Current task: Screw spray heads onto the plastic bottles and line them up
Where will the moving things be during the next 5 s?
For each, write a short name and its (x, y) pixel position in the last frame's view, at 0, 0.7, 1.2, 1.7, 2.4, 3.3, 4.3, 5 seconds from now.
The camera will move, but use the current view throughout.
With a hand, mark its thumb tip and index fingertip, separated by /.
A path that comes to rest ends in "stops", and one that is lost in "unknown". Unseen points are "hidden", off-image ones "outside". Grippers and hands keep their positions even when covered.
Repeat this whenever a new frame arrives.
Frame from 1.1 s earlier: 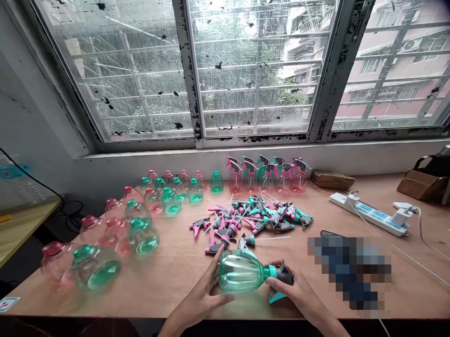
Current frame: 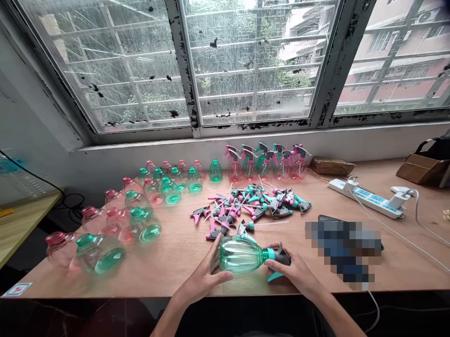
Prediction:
green plastic bottle: (241, 255) (242, 253) (242, 254) (241, 254) (241, 252) (240, 254) (245, 262) (239, 264)
teal and grey spray head: (280, 258) (280, 257) (279, 258) (280, 257) (279, 257) (277, 257) (283, 273) (283, 271)
left hand: (233, 274)/(223, 231) (233, 275)/(223, 230) (234, 276)/(225, 231) (233, 276)/(222, 230) (230, 270)/(224, 232) (227, 277)/(220, 231) (236, 284)/(228, 241) (235, 276)/(222, 236)
right hand: (265, 261)/(265, 252) (266, 258)/(267, 251) (266, 258)/(266, 251) (266, 257)/(267, 251) (264, 258)/(265, 253) (265, 257)/(264, 251) (270, 260)/(270, 272) (266, 276)/(267, 269)

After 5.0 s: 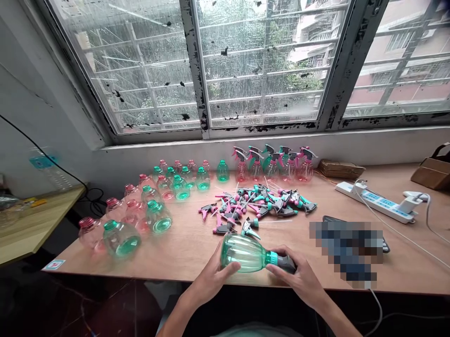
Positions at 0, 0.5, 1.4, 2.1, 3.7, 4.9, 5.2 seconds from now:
green plastic bottle: (243, 254) (243, 253) (241, 258) (248, 260) (237, 177) (234, 187) (236, 181)
teal and grey spray head: (283, 262) (281, 262) (280, 265) (284, 259) (241, 168) (240, 178) (240, 168)
left hand: (239, 263)/(228, 229) (240, 265)/(231, 229) (240, 272)/(233, 237) (249, 284)/(241, 248) (243, 266)/(242, 236) (243, 266)/(245, 242) (243, 266)/(244, 242)
right hand: (267, 265)/(269, 260) (267, 267)/(267, 261) (265, 271)/(264, 263) (272, 258)/(272, 257) (242, 176)/(243, 173) (238, 182)/(237, 178) (238, 176)/(239, 174)

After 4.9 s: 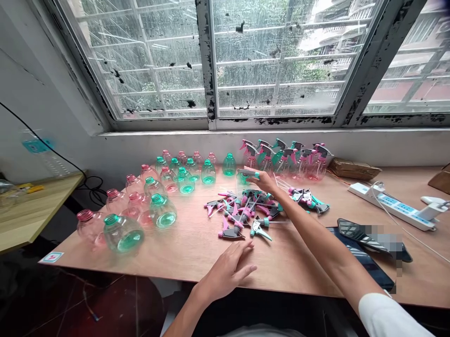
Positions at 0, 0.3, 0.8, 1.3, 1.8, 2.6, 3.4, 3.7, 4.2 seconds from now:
green plastic bottle: (243, 183) (245, 176) (253, 170) (262, 163) (253, 174) (257, 176) stops
teal and grey spray head: (251, 173) (251, 162) (265, 155) (281, 147) (260, 156) (263, 159) stops
green plastic bottle: (208, 173) (208, 173) (208, 173) (208, 173) (208, 173) (208, 173) (214, 168) (240, 218) (246, 258)
teal and grey spray head: (321, 206) (321, 206) (321, 206) (321, 206) (321, 206) (321, 206) (321, 206) (324, 206) (335, 200)
left hand: (256, 269)/(257, 242) (255, 269)/(256, 243) (254, 269)/(256, 243) (283, 189)/(282, 182) (276, 193)/(274, 188) (233, 161)/(231, 155) (221, 167)/(217, 161) (249, 222)/(238, 193) (244, 246)/(251, 235)

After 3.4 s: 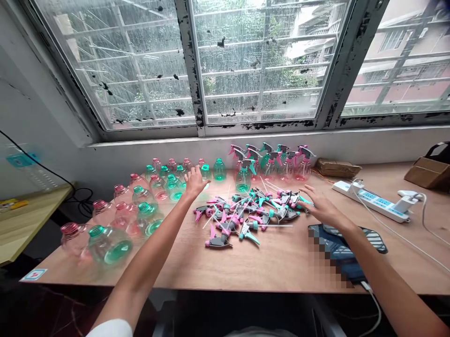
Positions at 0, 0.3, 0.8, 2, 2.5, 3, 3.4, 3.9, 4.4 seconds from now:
green plastic bottle: (202, 175) (226, 223) (233, 263) (235, 261) (236, 262) (236, 260) (238, 260) (244, 271) (243, 270)
teal and grey spray head: (306, 201) (310, 207) (318, 200) (397, 248) (362, 254) (297, 265) (281, 245) (325, 227) (306, 231)
left hand: (209, 174)/(205, 168) (231, 226)/(223, 199) (228, 250)/(237, 239) (231, 250)/(236, 237) (231, 251)/(237, 241) (232, 255)/(234, 240) (239, 264)/(234, 235) (243, 290)/(241, 252) (243, 285)/(242, 251)
right hand: (298, 202)/(296, 191) (305, 206)/(303, 200) (311, 199)/(311, 196) (361, 213)/(363, 213) unknown

